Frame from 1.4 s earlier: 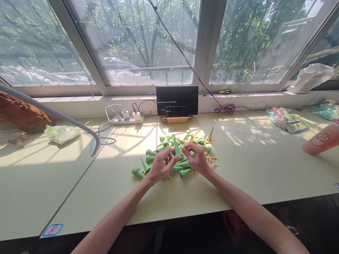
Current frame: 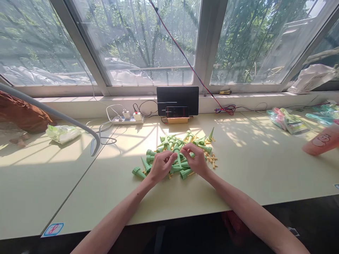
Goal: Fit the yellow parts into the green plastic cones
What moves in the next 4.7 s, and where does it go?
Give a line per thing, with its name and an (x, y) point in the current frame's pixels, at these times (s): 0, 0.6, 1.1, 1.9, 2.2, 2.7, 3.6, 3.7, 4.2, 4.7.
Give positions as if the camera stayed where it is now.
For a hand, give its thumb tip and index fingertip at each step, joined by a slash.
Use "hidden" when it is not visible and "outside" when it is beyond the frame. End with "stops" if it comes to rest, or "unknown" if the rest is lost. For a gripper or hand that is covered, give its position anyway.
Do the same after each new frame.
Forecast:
green plastic cone: (177, 152) (178, 151) (180, 149) (177, 149) (179, 152) (180, 151) (179, 153) (178, 151) (182, 147) (178, 154)
small yellow plastic part: (181, 150) (183, 148) (185, 146) (182, 149) (183, 147) (184, 147) (182, 149) (183, 148) (187, 144) (181, 150)
left hand: (176, 153)/(169, 165) (178, 157)/(179, 150) (175, 151)/(176, 155) (180, 156)/(178, 155) (178, 157)/(181, 150) (173, 150)/(175, 161) (180, 158)/(178, 156) (179, 158)/(179, 152) (175, 151)/(176, 160) (175, 150)/(172, 171)
right hand: (182, 150)/(182, 154) (183, 149)/(182, 152) (186, 146)/(185, 150) (183, 149)/(183, 152) (183, 148)/(182, 151) (186, 147)/(184, 150) (183, 148)/(183, 152) (184, 148)/(183, 152) (187, 145)/(187, 148) (183, 150)/(182, 154)

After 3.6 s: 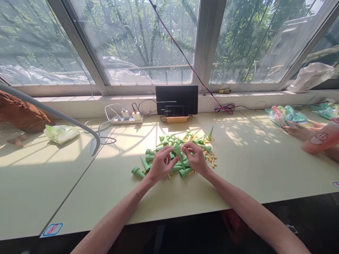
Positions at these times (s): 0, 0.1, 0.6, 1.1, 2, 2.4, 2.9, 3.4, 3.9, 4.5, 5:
green plastic cone: (178, 152) (177, 150) (181, 146) (177, 154) (179, 151) (179, 153) (178, 153) (179, 152) (179, 152) (177, 149) (178, 151)
small yellow plastic part: (181, 148) (182, 147) (186, 143) (181, 149) (184, 146) (181, 149) stops
left hand: (180, 157)/(177, 156) (179, 157)/(179, 151) (175, 151)/(175, 159) (174, 150)/(171, 170) (175, 151)/(175, 145) (176, 151)/(176, 163) (180, 158)/(172, 162) (176, 157)/(179, 149) (173, 149)/(175, 163) (181, 158)/(176, 159) (177, 156)/(181, 147)

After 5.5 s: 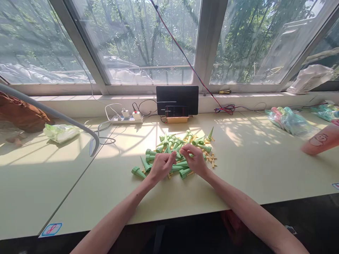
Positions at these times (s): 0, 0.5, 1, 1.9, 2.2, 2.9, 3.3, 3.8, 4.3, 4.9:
left hand: (175, 152)/(175, 166) (181, 158)/(174, 160) (178, 157)/(176, 153) (174, 150)/(175, 160) (176, 151)/(172, 164) (180, 159)/(179, 152) (179, 157)/(179, 150) (174, 151)/(178, 166) (178, 154)/(175, 166) (180, 160)/(180, 152)

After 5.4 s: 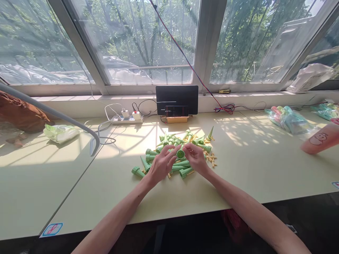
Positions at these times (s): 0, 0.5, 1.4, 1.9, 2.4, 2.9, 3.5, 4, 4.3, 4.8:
left hand: (175, 157)/(182, 147) (172, 151)/(174, 163) (180, 161)/(182, 154) (177, 154)/(177, 148) (177, 153)/(171, 168) (181, 160)/(176, 159) (176, 154)/(178, 147) (176, 152)/(170, 166) (179, 157)/(176, 162) (175, 157)/(183, 150)

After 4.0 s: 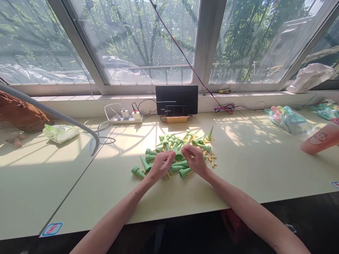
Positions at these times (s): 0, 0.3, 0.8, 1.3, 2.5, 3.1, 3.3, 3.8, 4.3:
left hand: (175, 152)/(170, 166) (179, 157)/(175, 162) (175, 157)/(183, 150) (176, 153)/(173, 164) (174, 153)/(177, 148) (177, 152)/(171, 166) (180, 157)/(174, 163) (179, 157)/(181, 149) (176, 151)/(176, 165)

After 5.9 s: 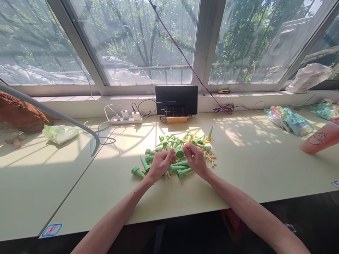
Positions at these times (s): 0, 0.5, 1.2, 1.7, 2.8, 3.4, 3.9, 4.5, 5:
green plastic cone: (180, 154) (178, 152) (181, 154) (180, 153) (177, 149) (177, 150) (175, 147) stops
small yellow plastic part: (183, 148) (181, 150) (182, 148) (182, 148) (180, 151) (180, 151) (177, 153) stops
left hand: (174, 149)/(175, 163) (179, 155)/(176, 162) (177, 158)/(183, 150) (178, 156)/(180, 154) (179, 155)/(178, 157) (178, 155)/(177, 157) (176, 152)/(177, 153) stops
right hand: (184, 149)/(184, 154) (183, 150)/(183, 155) (182, 149)/(182, 154) (182, 149)/(182, 155) (181, 151)/(182, 156) (181, 151)/(182, 156) (178, 153)/(180, 154) (177, 156)/(180, 159) (177, 156)/(179, 158)

